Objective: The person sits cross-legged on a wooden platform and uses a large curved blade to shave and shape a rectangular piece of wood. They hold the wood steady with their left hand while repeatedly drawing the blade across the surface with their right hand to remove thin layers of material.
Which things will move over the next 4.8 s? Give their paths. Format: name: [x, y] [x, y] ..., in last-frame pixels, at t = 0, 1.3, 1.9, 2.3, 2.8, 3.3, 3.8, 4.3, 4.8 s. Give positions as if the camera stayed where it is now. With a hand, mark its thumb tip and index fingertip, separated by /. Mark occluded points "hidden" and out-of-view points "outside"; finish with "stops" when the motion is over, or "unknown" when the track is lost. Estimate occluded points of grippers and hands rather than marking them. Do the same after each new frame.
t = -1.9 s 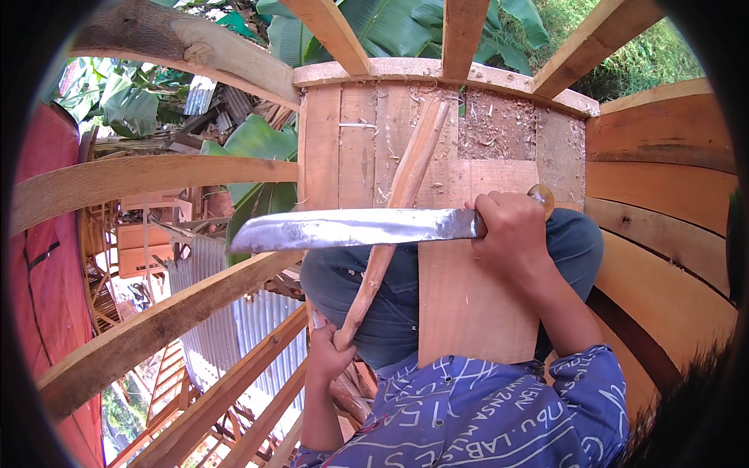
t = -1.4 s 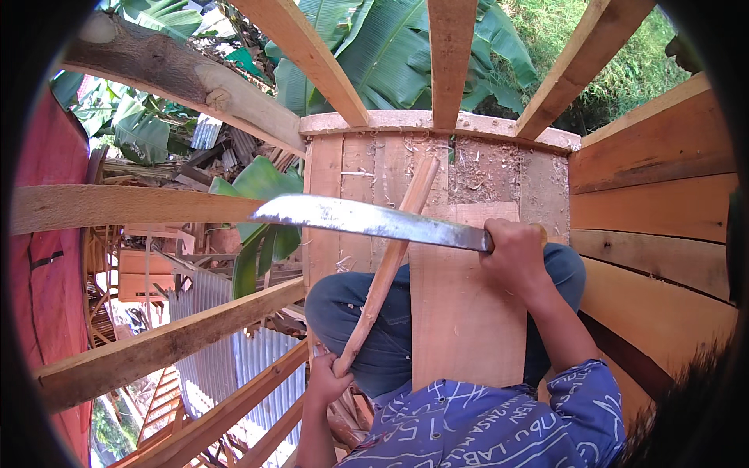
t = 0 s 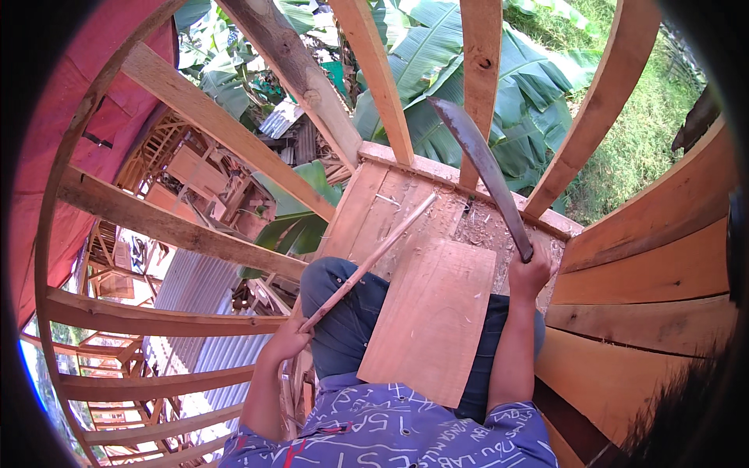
large curved machete: [496, 185] [450, 209] [453, 212] [464, 203] [436, 221] [433, 228] [476, 195] [452, 218] [473, 207]
long carved wooden stick: [360, 271] [409, 277] [406, 269] [402, 266] [396, 261] [396, 269] [375, 282] [352, 274] [360, 271]
left hand: [306, 336]/[310, 335] [349, 354]/[355, 342] [356, 358]/[355, 350] [351, 358]/[351, 349] [360, 345]/[360, 337] [361, 350]/[362, 342] [332, 377]/[334, 367] [315, 370]/[317, 359] [317, 364]/[320, 355]
right hand: [522, 246]/[528, 243] [501, 250]/[503, 254] [494, 253]/[497, 256] [497, 250]/[499, 252] [482, 257]/[484, 255] [484, 259]/[486, 256] [505, 249]/[508, 250] [495, 257]/[497, 256] [521, 230]/[521, 230]

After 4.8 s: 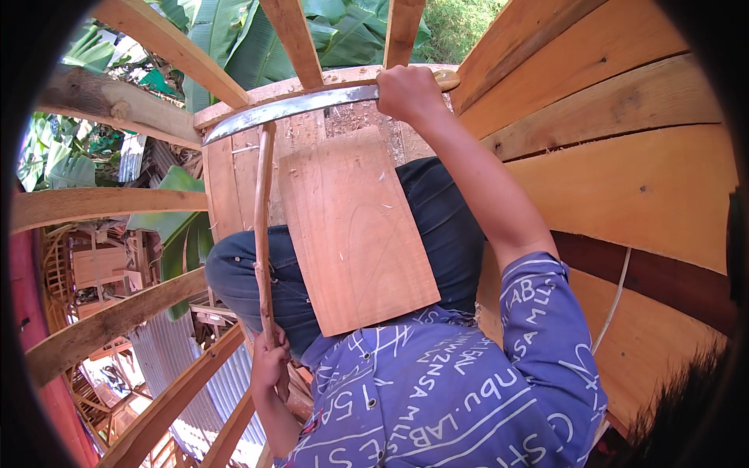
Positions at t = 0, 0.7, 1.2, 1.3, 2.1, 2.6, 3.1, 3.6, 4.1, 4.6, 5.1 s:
large curved machete: [325, 98] [325, 106] [318, 130] [320, 140] [322, 152] [310, 149] [323, 151] [324, 148] [323, 157] [324, 156] [322, 151]
long carved wooden stick: [261, 234] [264, 230] [279, 248] [284, 250] [307, 252] [317, 237] stops
left hand: [285, 350]/[281, 339] [286, 352]/[282, 341] [280, 358]/[277, 352] [281, 358]/[278, 352] [288, 357]/[268, 340] [415, 248]/[448, 210] [423, 246]/[451, 206] [427, 256]/[452, 214] [423, 256]/[445, 211] [428, 252]/[444, 207] [428, 250]/[449, 203]
right hand: [390, 91]/[391, 92] [391, 100]/[391, 100] [392, 122]/[395, 126] [392, 129]/[395, 133] [390, 146]/[392, 144] [375, 141]/[378, 143] [380, 147]/[382, 149] stops

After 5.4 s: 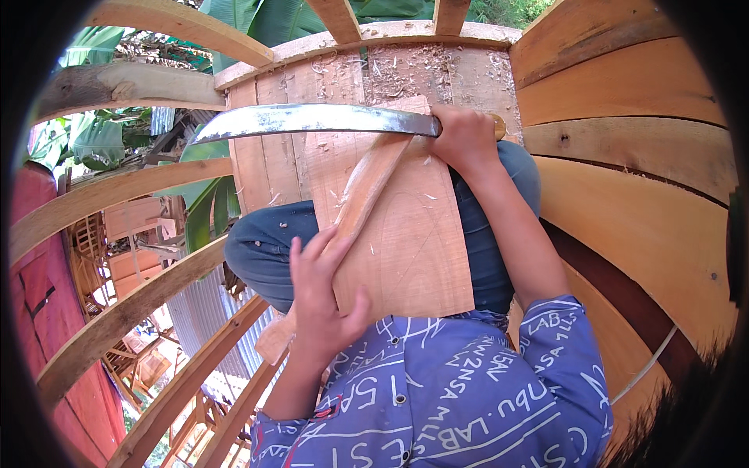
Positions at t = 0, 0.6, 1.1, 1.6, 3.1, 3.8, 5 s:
large curved machete: [353, 118] [342, 127] [343, 141] [359, 124] [372, 112] [372, 184] [315, 139]
long carved wooden stick: [348, 225] [342, 222] [362, 223] [380, 219] [376, 220] [374, 222] [313, 213]
left hand: [356, 289]/[347, 239] [315, 330]/[297, 318] [324, 325]/[298, 307] [328, 325]/[301, 306] [327, 322]/[297, 299] [326, 319]/[295, 297] [291, 339]/[306, 322]
right hand: [434, 125]/[435, 123] [438, 133]/[445, 129] [436, 133]/[439, 128] [449, 135]/[455, 129] [460, 135]/[469, 132] [451, 146]/[458, 144] [419, 147]/[424, 143]

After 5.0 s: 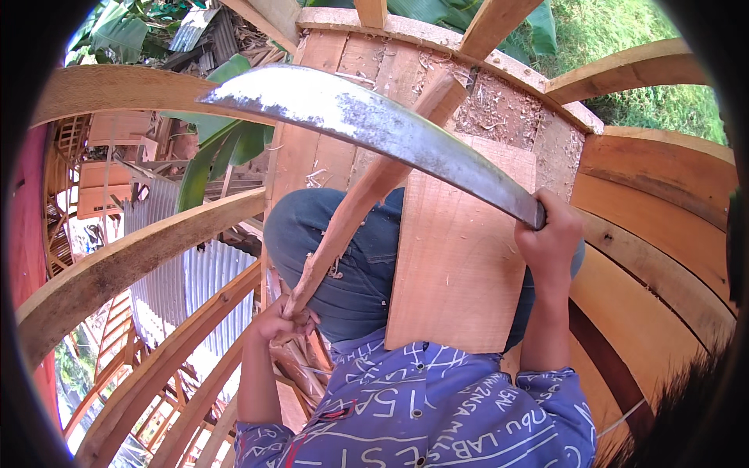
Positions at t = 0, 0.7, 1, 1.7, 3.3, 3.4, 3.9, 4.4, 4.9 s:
large curved machete: [425, 143] [422, 205] [521, 120] [440, 203] [438, 208] [477, 159] [430, 204] [409, 225] [432, 189]
long carved wooden stick: [357, 205] [395, 240] [413, 238] [407, 240] [396, 236] stops
left hand: [296, 334]/[314, 319] [323, 350]/[339, 344] [330, 348]/[341, 344] [332, 347]/[338, 338] [323, 347]/[337, 335] [327, 347]/[338, 336] [335, 346]/[340, 342] stops
right hand: [526, 208]/[533, 207] [513, 214]/[521, 217] [576, 207]/[584, 211] [527, 222]/[535, 219] [527, 234]/[530, 223] [548, 219]/[553, 211] [517, 227]/[524, 220] [507, 227]/[516, 226] [527, 224]/[531, 216]

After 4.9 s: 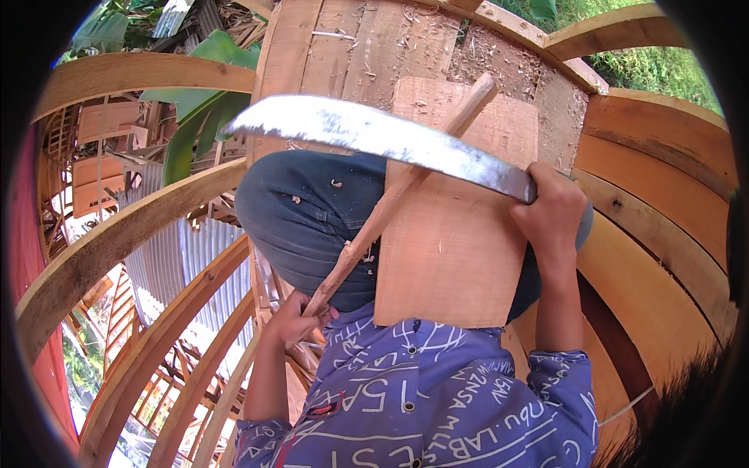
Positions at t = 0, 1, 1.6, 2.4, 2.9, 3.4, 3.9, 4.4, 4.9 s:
large curved machete: [421, 145] [418, 161] [456, 125] [445, 111] [474, 93] [450, 112] [456, 107] [487, 95] [428, 139]
left hand: [324, 318]/[332, 313] [321, 319]/[329, 306] [325, 321]/[330, 317] [327, 324]/[328, 319] [326, 326]/[332, 318] [326, 328]/[332, 319] [328, 324]/[317, 311] stops
right hand: [529, 183]/[534, 174] [526, 180]/[532, 168] [550, 190]/[554, 178] [538, 156]/[545, 150] [539, 147]/[546, 140] [536, 145]/[547, 148] [534, 158]/[541, 150] [548, 143]/[555, 140] [519, 158]/[528, 154]

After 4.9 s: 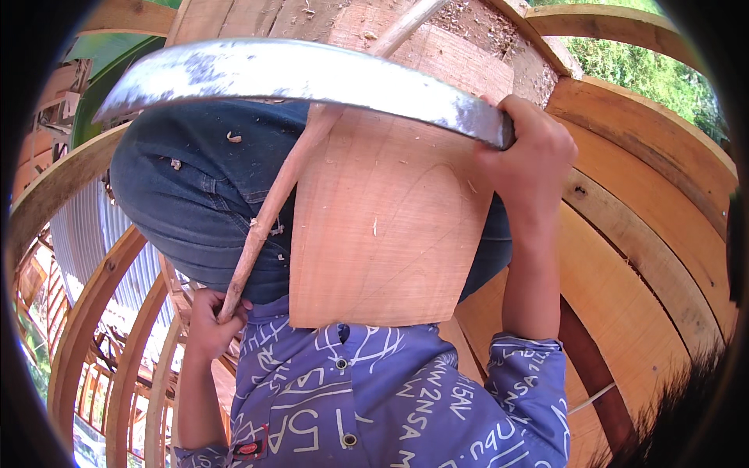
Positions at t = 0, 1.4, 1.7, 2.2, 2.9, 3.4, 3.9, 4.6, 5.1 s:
large curved machete: [374, 82] [499, 37] [383, 69] [375, 84] [499, 43] [445, 58] [492, 46] [429, 56] [493, 32]
long carved wooden stick: [302, 150] [331, 146] [323, 147] [333, 150] [359, 158] [352, 156] [356, 145] [338, 152] [352, 134]
left hand: [242, 312]/[231, 300] [257, 302]/[245, 304] [255, 305]/[242, 306] [260, 301]/[243, 305] [263, 299]/[238, 297] [263, 288]/[221, 276] [262, 280]/[221, 281] [255, 285]/[217, 275] [263, 282]/[220, 281]
right hand: [492, 120]/[503, 118] [531, 116]/[539, 115] [498, 123]/[507, 112] [499, 124]/[507, 118] [538, 130]/[546, 129] [530, 136]/[539, 124] [534, 125]/[541, 118] [518, 126]/[527, 119] [534, 110]/[540, 105]

